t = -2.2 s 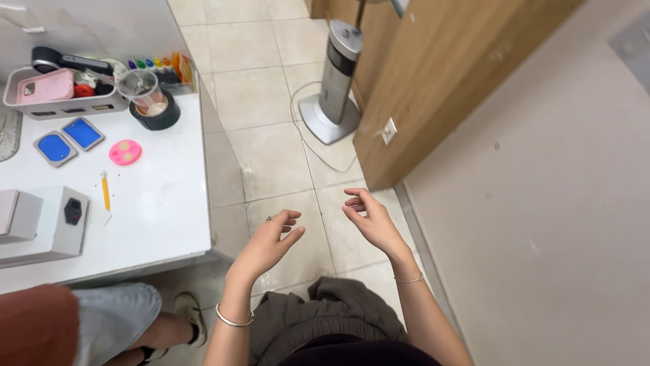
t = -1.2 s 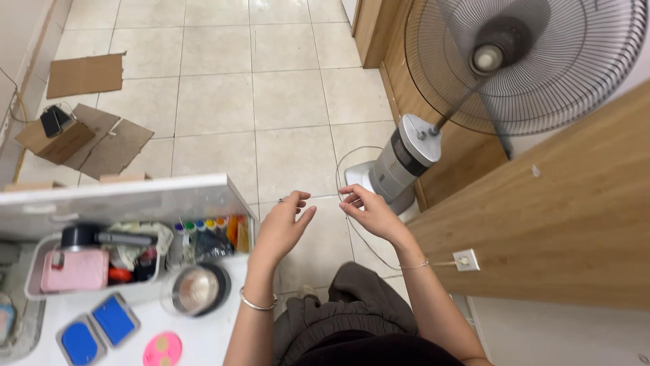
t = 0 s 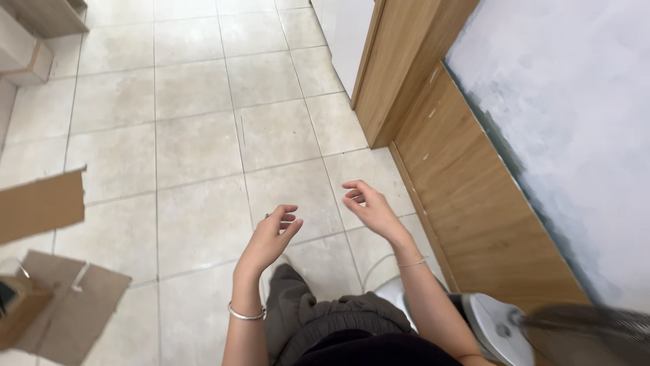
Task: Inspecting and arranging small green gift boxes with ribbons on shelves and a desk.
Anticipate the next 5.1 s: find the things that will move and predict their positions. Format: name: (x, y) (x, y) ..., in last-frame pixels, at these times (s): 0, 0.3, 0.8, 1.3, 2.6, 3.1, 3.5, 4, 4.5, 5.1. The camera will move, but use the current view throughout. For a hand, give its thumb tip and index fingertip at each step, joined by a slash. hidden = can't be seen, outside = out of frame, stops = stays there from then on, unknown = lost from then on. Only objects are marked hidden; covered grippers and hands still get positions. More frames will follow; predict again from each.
left hand: (301, 220)/(295, 209) (250, 121)/(250, 117) (258, 18)/(255, 16) outside outside outside outside outside outside outside
right hand: (344, 201)/(343, 189) (311, 120)/(312, 113) (302, 23)/(304, 22) outside outside outside outside outside outside outside

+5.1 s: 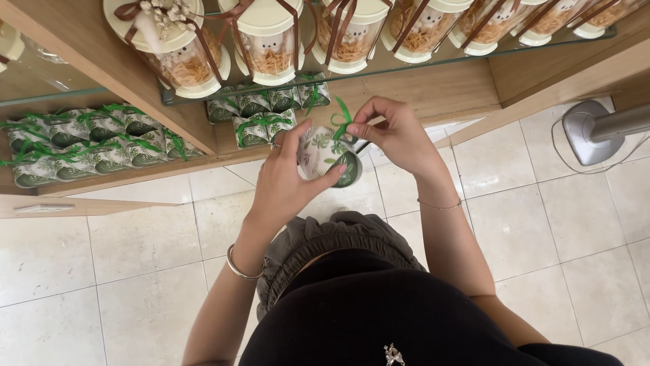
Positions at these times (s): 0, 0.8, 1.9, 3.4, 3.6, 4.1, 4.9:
small green gift box with ribbon: (328, 157) (327, 145) (361, 161) (344, 139) (349, 139) (351, 138) (365, 137)
left hand: (342, 171)/(306, 121) (347, 154)/(306, 115) (305, 136)/(345, 147) (319, 154)/(312, 125) (316, 151)/(316, 122) (358, 164)/(319, 121) (375, 176)/(378, 162)
right hand: (350, 132)/(357, 130) (361, 120)/(362, 118) (377, 121)/(376, 123) (386, 139)/(366, 110) (388, 128)/(366, 105) (405, 121)/(376, 99) (416, 120)/(381, 98)

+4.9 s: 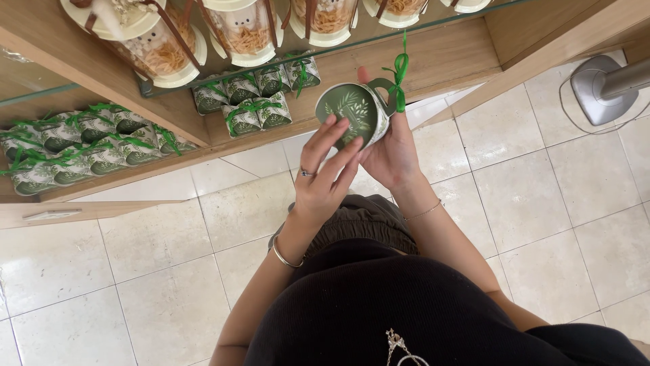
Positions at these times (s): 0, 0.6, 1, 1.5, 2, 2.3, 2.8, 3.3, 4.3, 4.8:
small green gift box with ribbon: (351, 115) (355, 144) (331, 166) (332, 171) (418, 205) (518, 256) outside outside outside outside
left hand: (360, 154)/(360, 139) (347, 165)/(306, 123) (330, 180)/(305, 126) (331, 182)/(323, 137) (402, 222)/(410, 169) (505, 253)/(498, 218) outside outside outside outside
right hand: (399, 91)/(361, 71) (372, 107)/(356, 105) (343, 125)/(326, 127) (360, 152)/(352, 137) (459, 186)/(442, 184) (579, 263)/(555, 234) outside outside outside outside

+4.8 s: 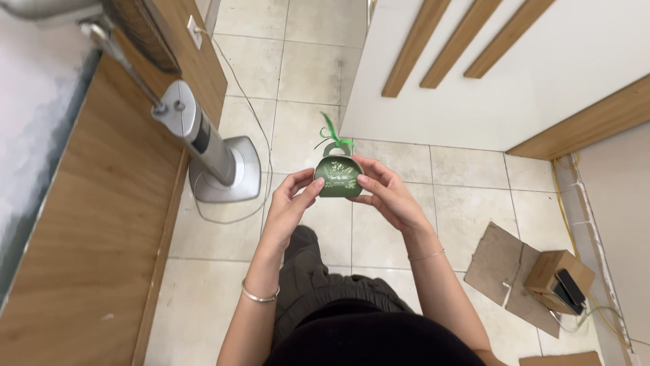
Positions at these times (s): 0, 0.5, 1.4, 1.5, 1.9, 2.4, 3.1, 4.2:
small green gift box with ribbon: (338, 176) (315, 19) outside outside outside outside outside outside
left hand: (320, 183)/(314, 172) (301, 18)/(295, 21) outside outside outside outside outside outside
right hand: (362, 176)/(352, 160) (333, 14)/(330, 8) outside outside outside outside outside outside

